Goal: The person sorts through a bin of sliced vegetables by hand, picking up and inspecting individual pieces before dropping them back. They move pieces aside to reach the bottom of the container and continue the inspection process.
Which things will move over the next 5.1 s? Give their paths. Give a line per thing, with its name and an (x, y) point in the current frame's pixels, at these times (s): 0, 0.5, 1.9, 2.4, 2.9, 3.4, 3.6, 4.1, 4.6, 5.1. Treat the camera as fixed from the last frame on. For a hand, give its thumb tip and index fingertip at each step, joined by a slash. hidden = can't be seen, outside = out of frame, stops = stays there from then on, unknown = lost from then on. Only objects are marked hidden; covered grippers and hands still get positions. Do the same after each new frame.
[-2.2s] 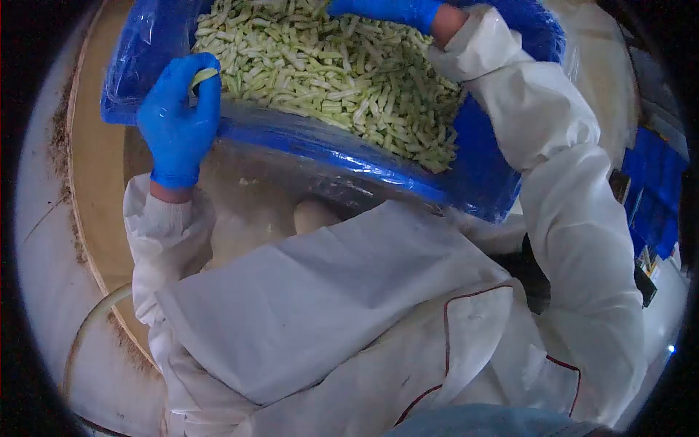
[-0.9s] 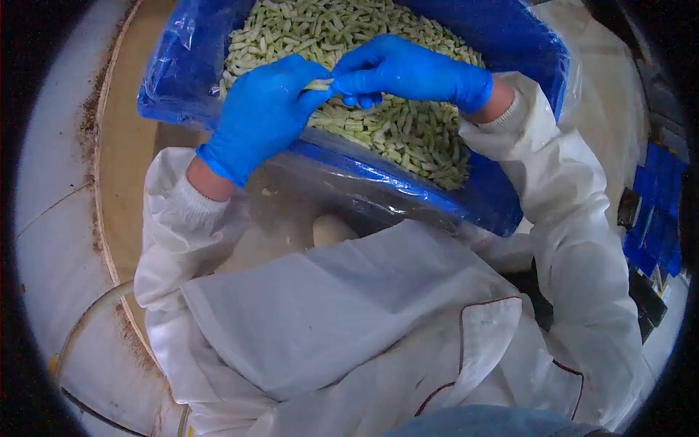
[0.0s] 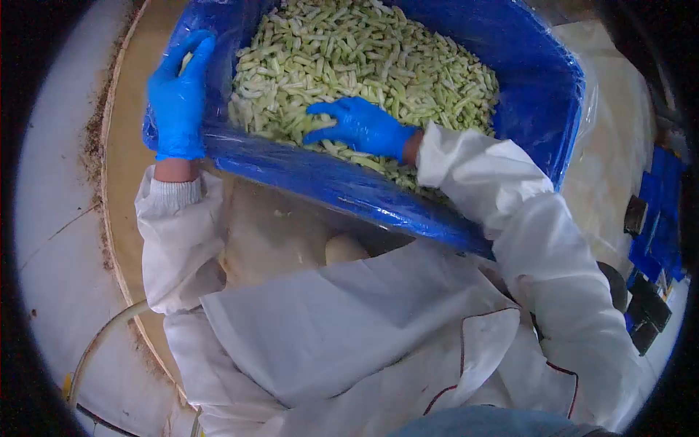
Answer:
pile of sliced green vegetables: (360, 76) (372, 100) (379, 70) (372, 85) (369, 92) (366, 102) (366, 86) stops
curved green vegetable slice: (187, 60) (281, 75) (207, 101) (215, 96) (218, 95) (222, 84) (306, 112) (362, 151) (386, 128) (434, 233)
left hand: (210, 46)/(207, 37) (303, 70)/(306, 42) (216, 78)/(213, 67) (219, 81)/(214, 70) (219, 82)/(217, 69) (233, 92)/(229, 72) (307, 126)/(320, 97) (363, 172)/(387, 151) (361, 152)/(370, 139) (346, 211)/(372, 187)
right hand: (341, 132)/(307, 133) (373, 67)/(355, 61) (289, 81)/(288, 32) (347, 98)/(365, 61) (455, 185)/(416, 185) (434, 84)/(411, 55) (439, 133)/(423, 108) (420, 147)/(400, 121) (409, 140)/(396, 114) (444, 240)/(435, 234)

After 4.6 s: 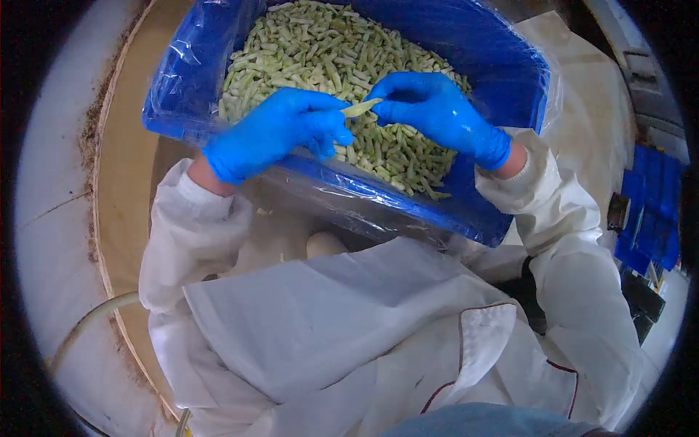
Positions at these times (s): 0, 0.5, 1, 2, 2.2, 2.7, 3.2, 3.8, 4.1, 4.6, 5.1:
pile of sliced green vegetables: (339, 82) (339, 82) (338, 88) (335, 66) (335, 66) (335, 66) (335, 66) (335, 66) (335, 66) (328, 99) (312, 77)
curved green vegetable slice: (359, 108) (407, 199) hidden hidden hidden hidden hidden hidden hidden hidden hidden
pale green vegetable slice: hidden hidden hidden (332, 68) (326, 90) (356, 146) hidden hidden hidden hidden hidden
pale green vegetable slice: hidden hidden hidden hidden hidden hidden hidden (309, 80) (332, 137) hidden hidden
left hand: (337, 129)/(346, 121) (323, 178)/(347, 156) (222, 63)/(223, 56) (312, 86)/(304, 58) (316, 91)/(313, 68) (273, 101)/(276, 98) (207, 208)/(206, 194) (296, 76)/(296, 63) (235, 74)/(233, 68) (222, 83)/(220, 80) (305, 110)/(306, 81)
right hand: (379, 116)/(368, 96) (416, 202)/(408, 202) (371, 85)/(373, 50) (347, 83)/(342, 74) (338, 102)/(330, 91) (370, 146)/(347, 141) (332, 31)/(335, 26) (317, 88)/(313, 90) (348, 137)/(339, 130) (360, 36)/(360, 29) (331, 99)/(322, 108)

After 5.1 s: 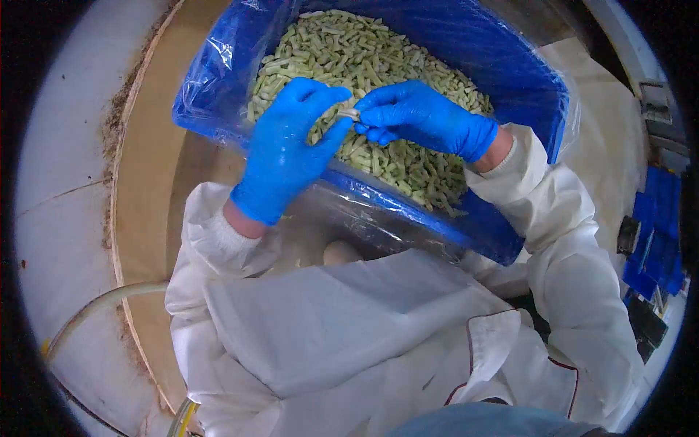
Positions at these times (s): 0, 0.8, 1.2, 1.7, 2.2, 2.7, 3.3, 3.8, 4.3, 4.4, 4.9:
pile of sliced green vegetables: (366, 93) (366, 93) (366, 93) (366, 93) (366, 93) (373, 111) (380, 119) (382, 109) (375, 116) stops
pale green vegetable slice: (349, 113) (354, 152) hidden hidden hidden hidden hidden hidden hidden hidden hidden
pale green vegetable slice: hidden hidden hidden (332, 117) (377, 149) hidden hidden hidden hidden hidden hidden
left hand: (342, 122)/(345, 95) (294, 138)/(296, 128) (246, 205)/(238, 185) (321, 130)/(323, 110) (362, 160)/(367, 153) (283, 73)/(271, 51) (275, 73)/(269, 67) (279, 75)/(275, 68) stops
right hand: (366, 114)/(356, 121) (368, 157)/(360, 152) (299, 82)/(301, 70) (345, 121)/(340, 114) (396, 149)/(376, 153) (459, 143)/(451, 111) (380, 62)/(374, 44) (402, 170)/(407, 132) (429, 144)/(414, 135) (459, 212)/(443, 211) (428, 105)/(409, 92)

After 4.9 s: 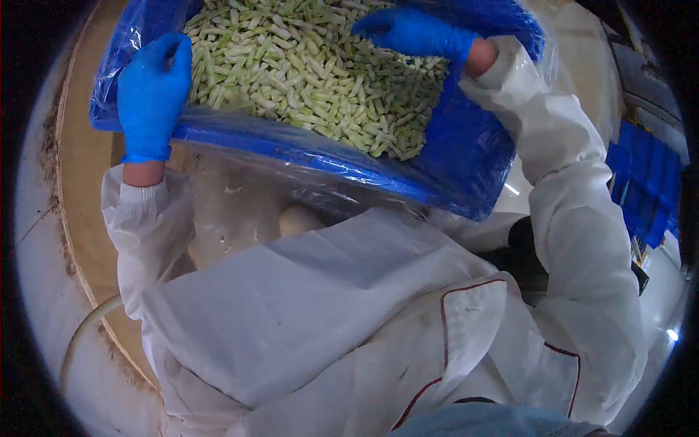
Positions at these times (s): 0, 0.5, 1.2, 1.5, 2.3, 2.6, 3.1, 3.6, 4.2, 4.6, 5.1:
pile of sliced green vegetables: (317, 68) (318, 67) (319, 60) (319, 60) (313, 42) (315, 54) (315, 44) (314, 55) (321, 59) (317, 71) (319, 82)
pale green vegetable slice: hidden hidden (353, 51) outside hidden hidden hidden hidden hidden hidden hidden
left hand: (183, 44)/(182, 38) (184, 43)/(178, 37) (187, 46)/(182, 39) (187, 46)/(183, 39) (184, 46)/(184, 39) (187, 47)/(185, 43) (188, 46)/(185, 42) (190, 48)/(186, 43) (191, 49)/(186, 45) (194, 49)/(189, 43) (197, 48)/(188, 39)
right hand: (374, 46)/(351, 34) (397, 138)/(398, 130) (363, 56)/(347, 55) (392, 3)/outside (290, 68)/(270, 41) (423, 29)/(405, 6) (330, 105)/(297, 95) (443, 59)/(426, 38) (437, 120)/(419, 112) (348, 55)/(343, 45) (393, 55)/(390, 50)

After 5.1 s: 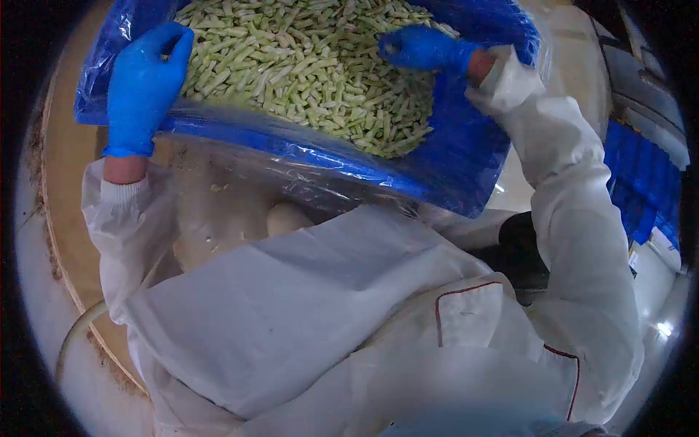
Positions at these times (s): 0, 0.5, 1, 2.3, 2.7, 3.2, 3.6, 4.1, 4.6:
small bunch of pale vegetable slices: hidden (345, 53) (323, 49) (344, 64) (362, 56) hidden hidden hidden hidden
long pale vegetable slice: hidden hidden hidden hidden hidden hidden (379, 92) (341, 90) (295, 102)
left hand: (189, 36)/(180, 27) (248, 45)/(263, 8) (302, 72)/(289, 73) (309, 72)/(308, 57) (303, 70)/(305, 68) (146, 61)/(168, 36) (124, 210)/(106, 191) (320, 126)/(309, 107) (169, 59)/(164, 30)
right hand: (387, 50)/(384, 45) (361, 74)/(356, 72) (315, 67)/(317, 63) (344, 79)/(325, 68) (373, 70)/(359, 47) (413, 130)/(404, 123) (415, 103)/(399, 90) (368, 98)/(343, 89) (315, 103)/(298, 104)

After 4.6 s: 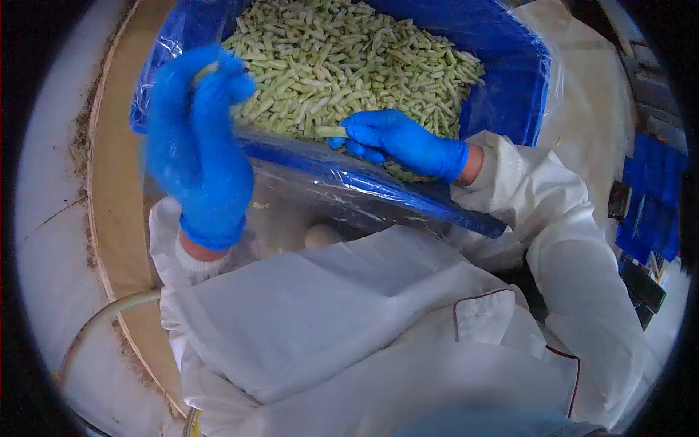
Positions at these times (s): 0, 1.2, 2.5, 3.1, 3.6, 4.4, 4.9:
pile of sliced green vegetables: (349, 74) (357, 87) (341, 108) (344, 104) (343, 104) (333, 78) (343, 72)
left hand: (233, 95)/(228, 71) (287, 62)/(275, 18) (238, 95)/(233, 86) (236, 97)/(232, 89) (235, 100)/(233, 91) stops
right hand: (348, 132)/(334, 133) (451, 78)/(450, 71) (406, 110)/(381, 91) (413, 66)/(396, 49) (425, 97)/(413, 87) (355, 51)/(354, 26) (427, 73)/(414, 54)

